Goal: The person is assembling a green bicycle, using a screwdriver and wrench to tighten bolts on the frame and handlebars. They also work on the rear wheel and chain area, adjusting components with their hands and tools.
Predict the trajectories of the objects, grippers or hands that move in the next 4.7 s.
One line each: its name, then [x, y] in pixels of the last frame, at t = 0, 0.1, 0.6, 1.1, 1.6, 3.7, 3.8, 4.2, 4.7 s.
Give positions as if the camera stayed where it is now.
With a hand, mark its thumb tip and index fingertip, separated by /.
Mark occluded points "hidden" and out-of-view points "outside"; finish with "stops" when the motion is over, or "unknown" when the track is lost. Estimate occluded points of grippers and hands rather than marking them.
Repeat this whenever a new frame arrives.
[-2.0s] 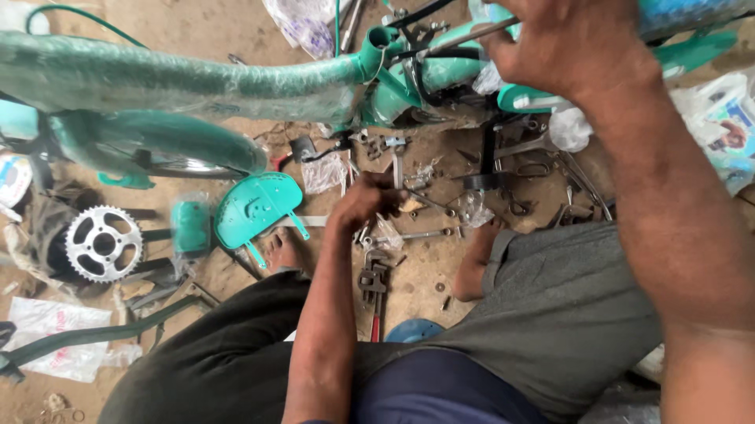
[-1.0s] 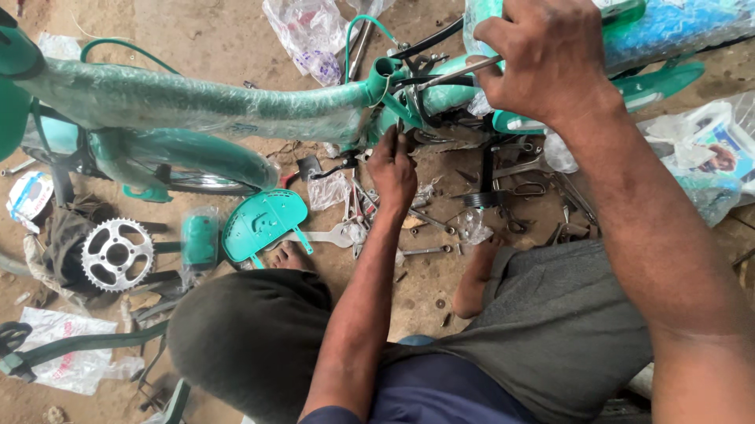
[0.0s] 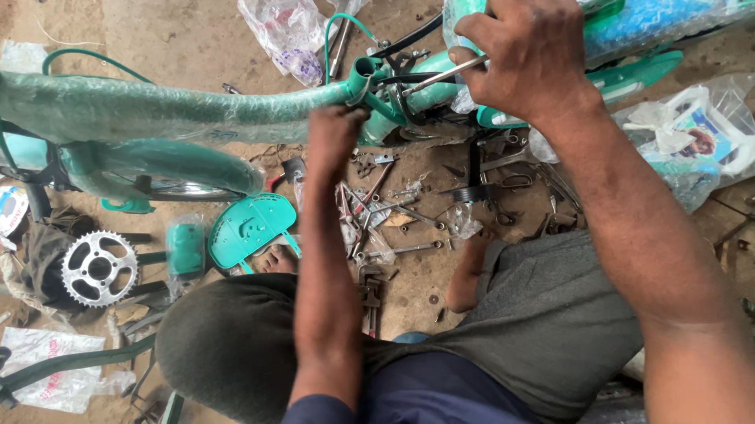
short green-handled screwdriver: [467, 66] [469, 67] [465, 63] [470, 202] [466, 185] hidden [472, 33] [548, 72] [533, 157]
small steel wrench: [359, 104] [350, 109] [390, 128] [398, 124] [402, 124] hidden hidden hidden [548, 162]
left hand: [362, 116]/[366, 121] [348, 114]/[355, 117] [393, 139]/[388, 121] [404, 129]/[395, 109] [408, 125]/[401, 109] [408, 96]/[406, 101] [410, 96]/[407, 100] [384, 104]/[385, 101] [550, 175]/[540, 175]
right hand: [460, 50]/[473, 41] [462, 51]/[472, 41] [463, 47]/[473, 39] [482, 199]/[476, 194] [480, 189]/[470, 185] unknown

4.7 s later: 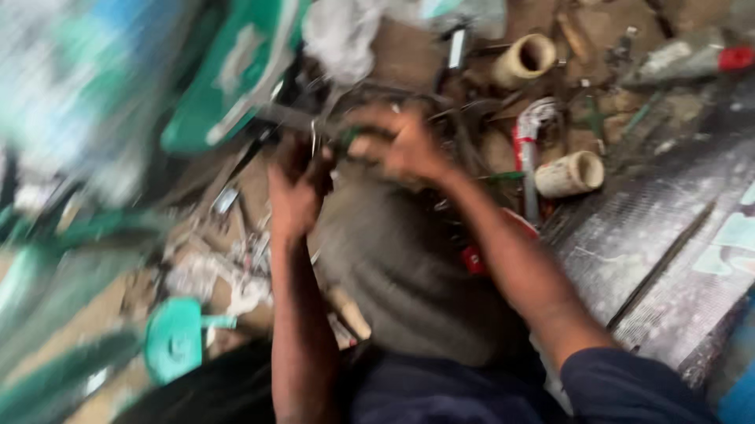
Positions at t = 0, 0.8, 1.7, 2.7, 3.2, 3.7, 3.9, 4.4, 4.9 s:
short green-handled screwdriver: [321, 127] [361, 180] [323, 261] stops
long green-handled screwdriver: hidden [474, 150] [503, 157] outside outside outside outside outside outside
small steel wrench: [315, 141] hidden [282, 222] hidden hidden hidden hidden hidden hidden
left hand: [327, 152]/[323, 156] [368, 179]/[366, 181] [286, 231]/[287, 232] [121, 209]/[128, 218] [111, 194]/[105, 208] [113, 194]/[117, 207] [112, 199]/[112, 209] [118, 202]/[116, 208] [116, 196]/[112, 205]
right hand: [358, 148]/[348, 125] [410, 182]/[404, 169] [529, 171]/[537, 158] outside outside outside outside outside outside

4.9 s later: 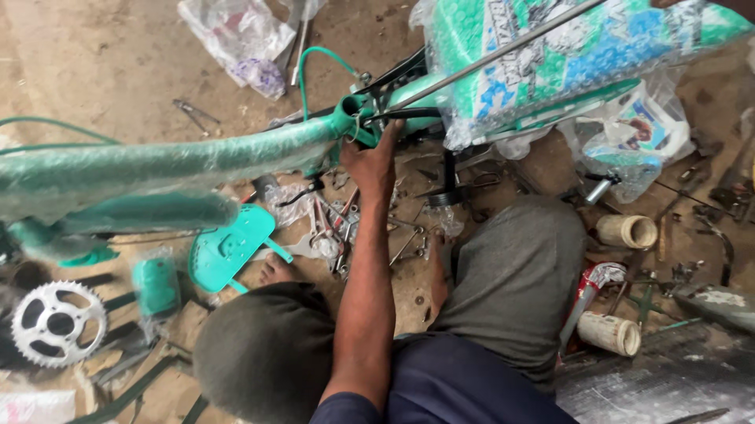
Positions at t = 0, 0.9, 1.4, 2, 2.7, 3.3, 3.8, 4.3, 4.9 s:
long green-handled screwdriver: [543, 29] [534, 31] [521, 26] [520, 33] [525, 29] [501, 53] [503, 50] [508, 45] [502, 52]
small steel wrench: hidden [350, 159] [341, 150] [368, 155] [343, 151] [317, 172] [352, 168] [318, 158] [320, 161]
left hand: [395, 123]/[376, 124] [354, 164]/[356, 153] [357, 158]/[364, 164] [379, 166]/[366, 148] [346, 162]/[354, 166] [331, 179]/[337, 177] [359, 169]/[349, 157] [327, 165]/[331, 173] [334, 165]/[342, 176]
right hand: [629, 55]/[638, 30] [617, 34]/[627, 10] [601, 31]/[610, 10] [593, 33]/[600, 12] [596, 31]/[605, 10] [581, 39]/outside [588, 43]/outside [593, 33]/outside [582, 32]/outside

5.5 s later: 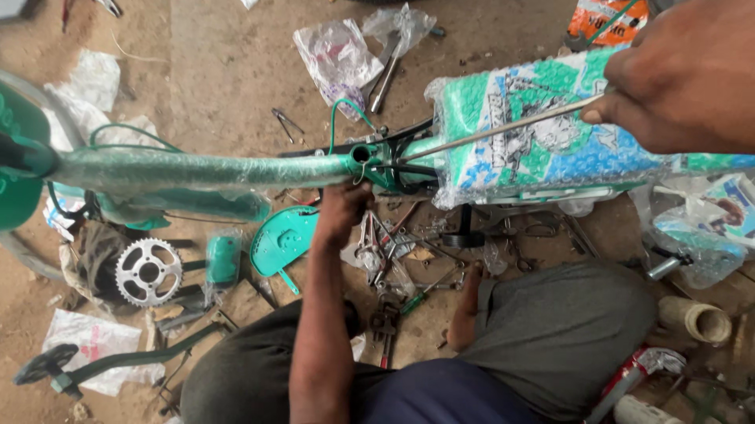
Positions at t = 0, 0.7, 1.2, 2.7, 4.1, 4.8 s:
long green-handled screwdriver: [519, 124] [516, 128] [522, 108] [528, 111] [529, 85] [528, 113]
small steel wrench: [359, 181] [379, 199] [379, 187] [381, 195] [383, 180] [374, 192]
left hand: [370, 187]/[371, 197] [384, 199]/[379, 185] [382, 197]/[382, 187] [383, 198]/[379, 186] [386, 193]/[385, 181] [375, 196]/[374, 188]
right hand: [600, 121]/[661, 104] [599, 118]/[649, 99] [601, 98]/[642, 77] [602, 98]/[648, 76] [606, 68]/[637, 51] [613, 97]/[650, 78]

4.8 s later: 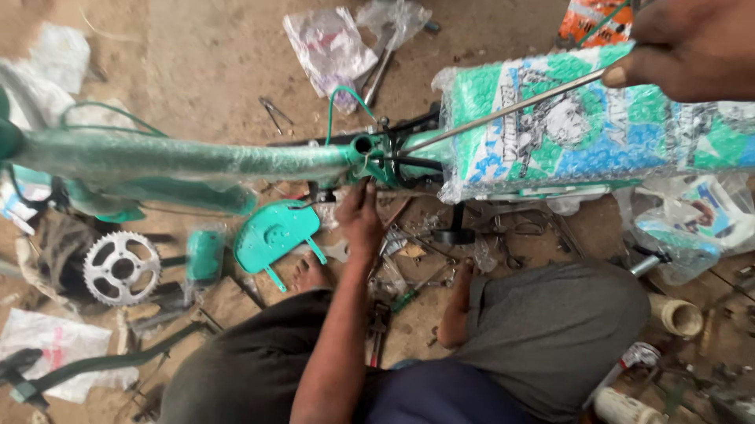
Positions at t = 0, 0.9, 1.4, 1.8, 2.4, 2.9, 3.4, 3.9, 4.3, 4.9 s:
long green-handled screwdriver: [528, 102] [521, 76] [529, 82] [532, 89] [528, 68] [368, 237] [376, 267] [404, 263] [427, 260] [427, 260]
small steel wrench: [369, 180] [359, 162] [357, 164] [360, 164] [362, 166] hidden hidden hidden hidden hidden
open-ended steel spanner: hidden hidden hidden hidden hidden hidden hidden [465, 223] [478, 186] [494, 153]
green bicycle: [357, 161] [357, 161] [357, 161] [357, 161] [357, 161] [357, 161] [357, 161] [357, 161] [351, 159] [338, 125]
left hand: [370, 184]/[369, 177] [359, 166]/[363, 169] [362, 171]/[361, 182] [366, 170]/[359, 181] [368, 165]/[367, 163] [347, 221]/[349, 221] [357, 251]/[353, 251] [415, 199]/[401, 181] [425, 160]/[404, 136] [397, 107]/[374, 103]
right hand: [613, 88]/[649, 71] [593, 52]/[613, 46] [608, 50]/[624, 46] [619, 62]/[642, 54] [597, 41]/[620, 45] [534, 277]/[536, 241] [397, 277]/[401, 269] [459, 213]/[457, 218] [495, 177]/[488, 177] [510, 147]/[502, 143]

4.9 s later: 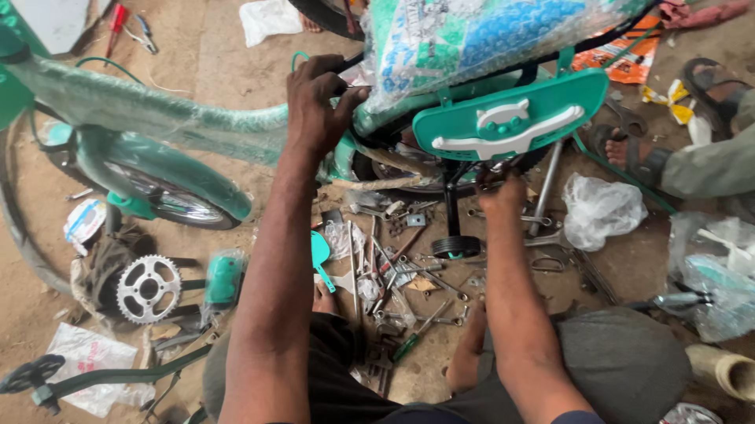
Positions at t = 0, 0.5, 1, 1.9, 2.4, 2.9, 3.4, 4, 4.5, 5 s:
open-ended steel spanner: [495, 177] [473, 136] [416, 34] [403, 170] [397, 156] [397, 156] [412, 163] [401, 151] stops
green bicycle: [319, 118] [318, 119] [298, 113] stops
left hand: [365, 95]/[346, 94] [367, 96]/[346, 97] [344, 150]/[340, 146] [378, 145]/[387, 148] [384, 146]/[390, 149] stops
right hand: [511, 170]/[503, 165] [538, 158]/[531, 149] [410, 23]/[416, 21] [407, 177]/[406, 166] [399, 167]/[397, 170] [401, 162]/[401, 171] [406, 169]/[411, 154] [407, 159]/[408, 150] [426, 160]/[422, 156] [407, 154]/[410, 151]

